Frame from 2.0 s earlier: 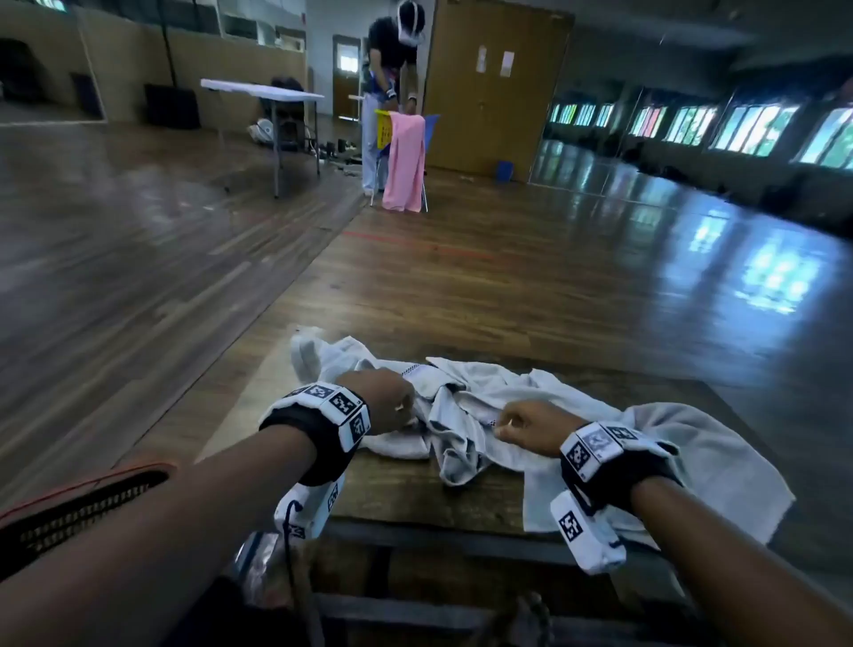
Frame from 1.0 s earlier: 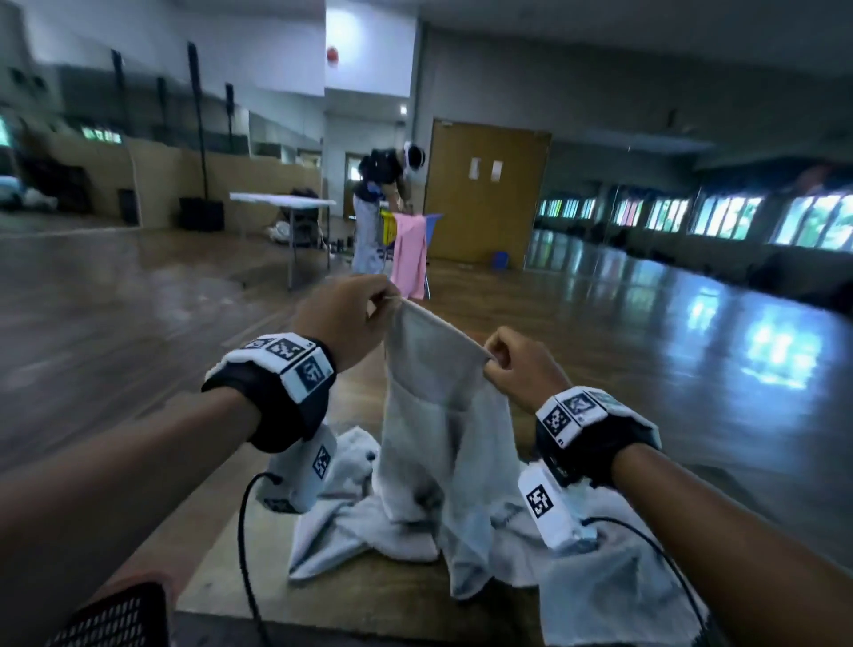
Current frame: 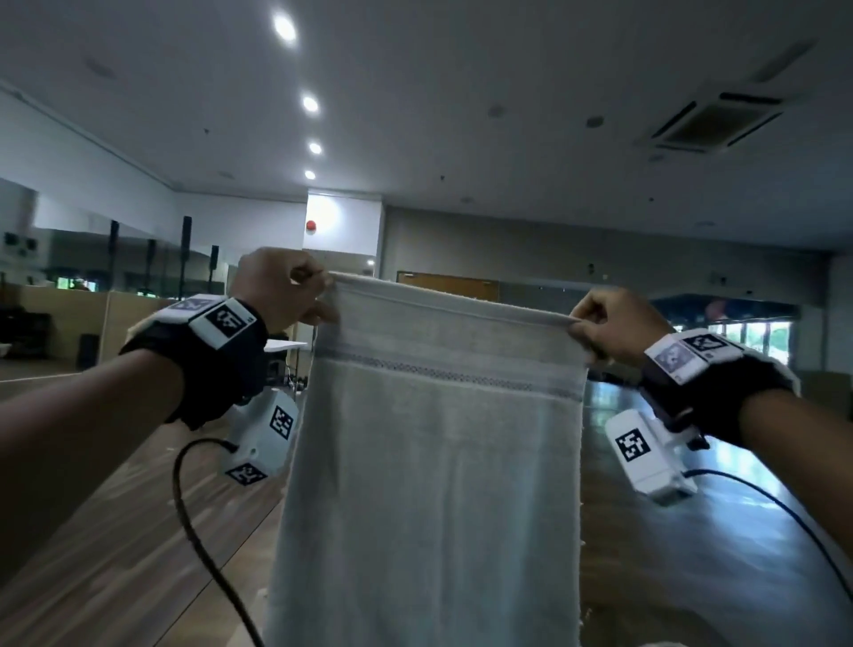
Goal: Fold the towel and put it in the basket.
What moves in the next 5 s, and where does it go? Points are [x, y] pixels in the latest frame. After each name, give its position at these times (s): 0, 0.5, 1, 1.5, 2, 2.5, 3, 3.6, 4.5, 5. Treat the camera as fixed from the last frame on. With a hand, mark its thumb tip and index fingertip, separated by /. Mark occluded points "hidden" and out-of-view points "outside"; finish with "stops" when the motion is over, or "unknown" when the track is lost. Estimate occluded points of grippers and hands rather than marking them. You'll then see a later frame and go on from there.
white towel with checkered stripe: [437, 494] [420, 560] outside outside outside outside outside outside outside outside
left hand: [331, 279]/[332, 286] [331, 385]/[328, 383] outside outside outside outside outside [312, 521]/[316, 516] outside outside
right hand: [571, 327]/[575, 325] [536, 399]/[532, 396] outside outside outside outside outside [550, 541]/[542, 537] outside outside

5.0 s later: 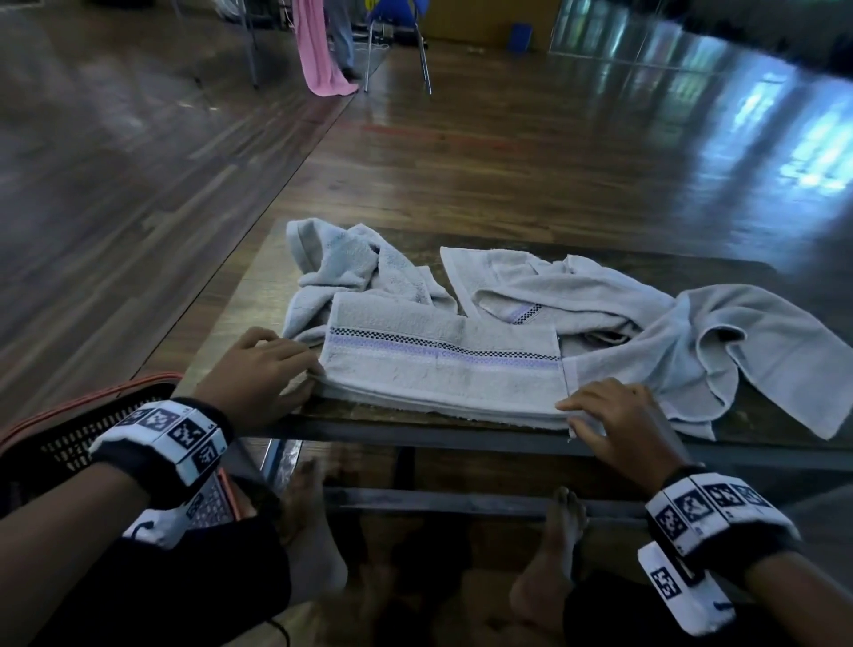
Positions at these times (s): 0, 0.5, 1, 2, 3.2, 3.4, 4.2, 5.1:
white towel with checkered stripe: [441, 363] [442, 365] [445, 377] [431, 391] [455, 379] [483, 393] [415, 413] [409, 413]
left hand: [310, 385]/[314, 385] [317, 447]/[324, 402] [288, 321]/[291, 319] [403, 384]/[389, 335] [544, 434]/[541, 418] [536, 429]/[528, 415] [342, 409]/[332, 432] [341, 409]/[335, 420]
right hand: [576, 430]/[564, 412] [569, 449]/[558, 421] [621, 362]/[611, 352] [468, 386]/[476, 349] [574, 343]/[575, 335] [622, 365]/[617, 354] [410, 346]/[414, 339] [410, 344]/[408, 338]

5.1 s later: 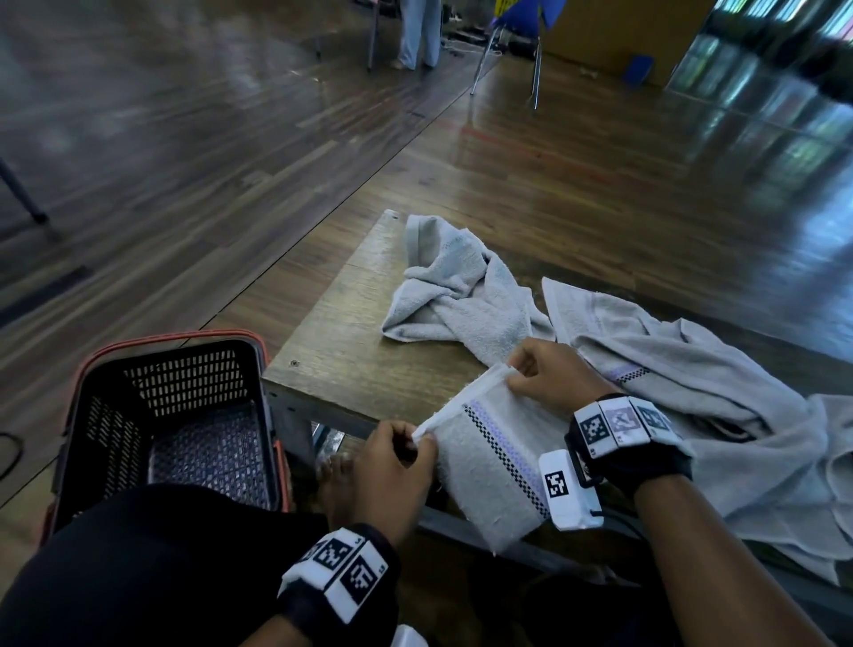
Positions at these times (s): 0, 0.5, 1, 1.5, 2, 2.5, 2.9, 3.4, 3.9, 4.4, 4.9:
white towel with checkered stripe: [496, 454] [491, 450] [489, 451] [509, 450] [534, 435] [528, 432] [534, 434] [545, 445] [653, 498] hidden [115, 528]
left hand: [429, 430]/[422, 441] [421, 425]/[419, 434] [427, 429]/[410, 426] [452, 398]/[444, 403] [505, 352]/[487, 356] [524, 407]/[516, 362] [483, 393]/[458, 405] [509, 412]/[496, 411] [581, 462]/[614, 450] unknown
right hand: [507, 377]/[508, 371] [508, 366]/[513, 361] [496, 374]/[498, 362] [556, 391]/[555, 386] [606, 385]/[608, 383] [545, 415]/[562, 379] [613, 426]/[616, 467] [590, 450]/[612, 475] [816, 571]/[777, 526] unknown

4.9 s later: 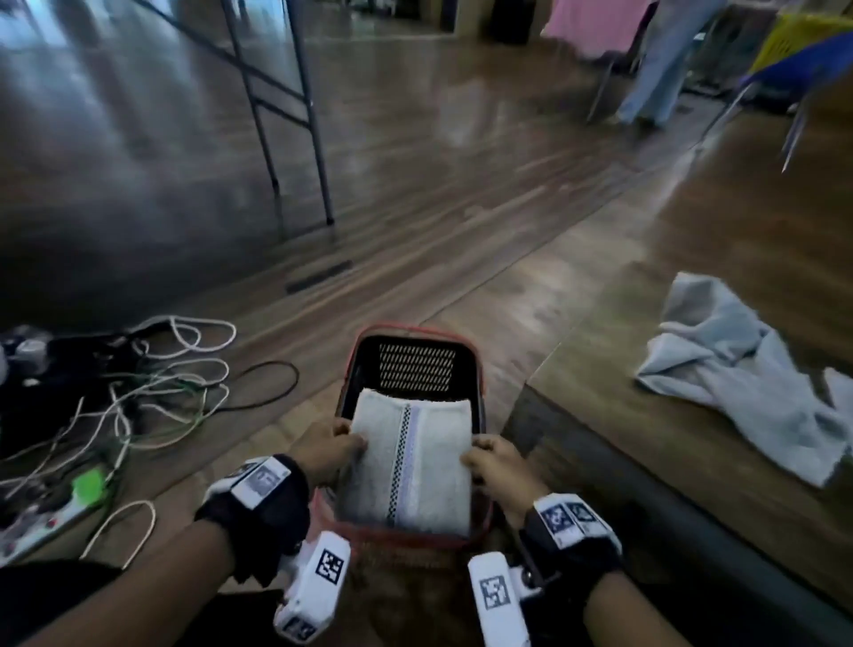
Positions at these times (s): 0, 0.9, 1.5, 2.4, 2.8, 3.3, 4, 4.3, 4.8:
white towel with checkered stripe: [408, 463] [410, 421] [428, 432] stops
white towel with checkered stripe: [740, 374] [740, 374] [740, 374] [740, 374] [724, 388] [740, 450] [700, 478] [704, 512] [817, 466]
left hand: [361, 444]/[363, 446] [400, 417]/[392, 395] [394, 391]/[376, 393] [680, 412]/[682, 390] [654, 404]/[648, 397] [762, 532]/[766, 524] [640, 376]/[628, 353] [648, 364]/[642, 359] [724, 114]/[689, 122]
right hand: [460, 456]/[453, 449] [416, 425]/[428, 405] [411, 413]/[426, 419] [762, 477]/[767, 436] [794, 498]/[777, 470] outside [762, 410]/[748, 409] [660, 365]/[650, 341] outside

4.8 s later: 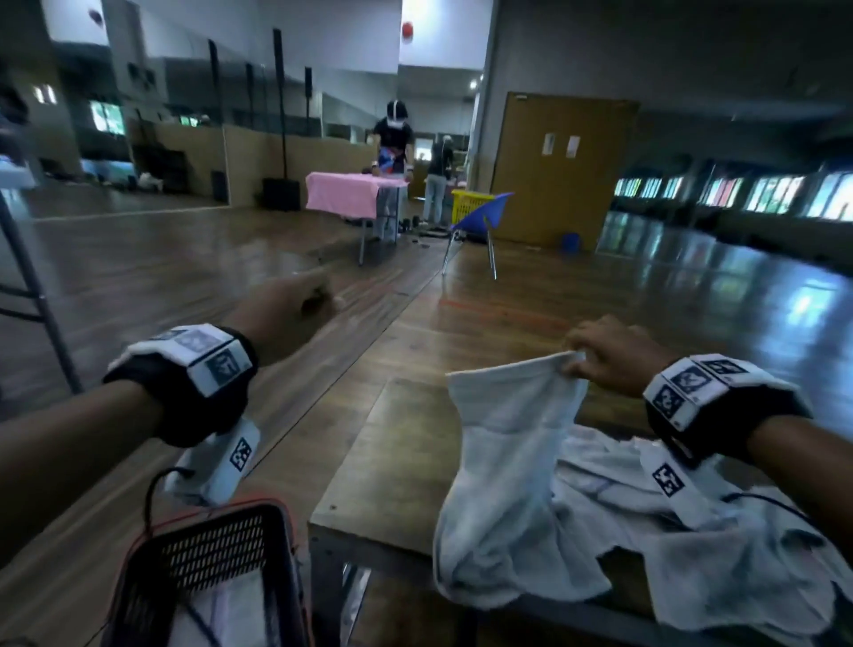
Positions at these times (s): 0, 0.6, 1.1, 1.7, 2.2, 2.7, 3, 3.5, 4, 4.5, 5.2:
white towel with checkered stripe: [509, 487] [656, 367] [589, 323] [481, 401] [463, 506] [459, 505] [461, 482] [456, 481] [455, 484] [477, 508] [473, 512]
left hand: [338, 303]/[322, 309] outside/[796, 110] outside [406, 191]/[406, 185] [365, 504]/[375, 498] [373, 494]/[385, 491] [381, 464]/[388, 462] [358, 513]/[369, 509] [344, 545]/[354, 529] [362, 471]/[367, 468] [383, 416]/[389, 414]
right hand: [555, 365]/[560, 351] outside outside [654, 218]/[645, 212] [586, 534]/[577, 526] [550, 537]/[539, 535] [556, 496]/[550, 496] [562, 555]/[552, 545] [555, 589]/[547, 556] [618, 532]/[611, 520] [591, 448]/[586, 445]

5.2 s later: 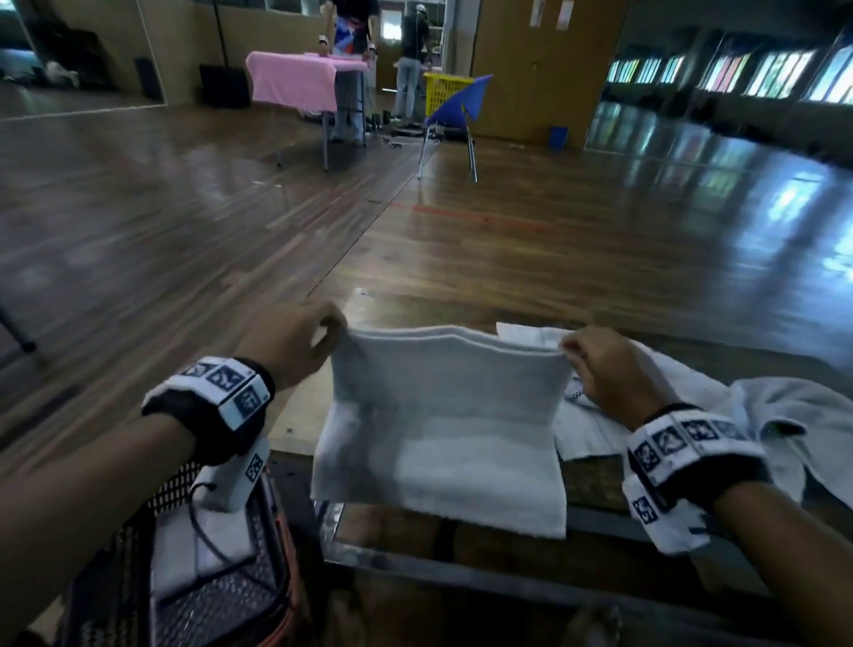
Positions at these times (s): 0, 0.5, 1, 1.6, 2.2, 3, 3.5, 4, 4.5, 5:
white towel with checkered stripe: [446, 424] [438, 438] [431, 421] [428, 425] [451, 446] [436, 425] [404, 398] [450, 421] [471, 442] [446, 442]
left hand: [331, 333]/[338, 331] [330, 425]/[337, 424] [316, 434]/[324, 427] [302, 479]/[314, 450] [309, 413]/[311, 407] [413, 455]/[400, 421] [420, 489]/[419, 462] [469, 481]/[470, 471] [417, 405]/[411, 412] [395, 393]/[390, 396]
right hand: [571, 355]/[566, 352] [547, 462]/[534, 449] [547, 459]/[536, 448] [532, 502]/[526, 466] [597, 453]/[585, 433] [484, 437]/[495, 409] [492, 431]/[500, 423] [557, 441]/[547, 430] [508, 389]/[502, 383] [469, 389]/[475, 390]

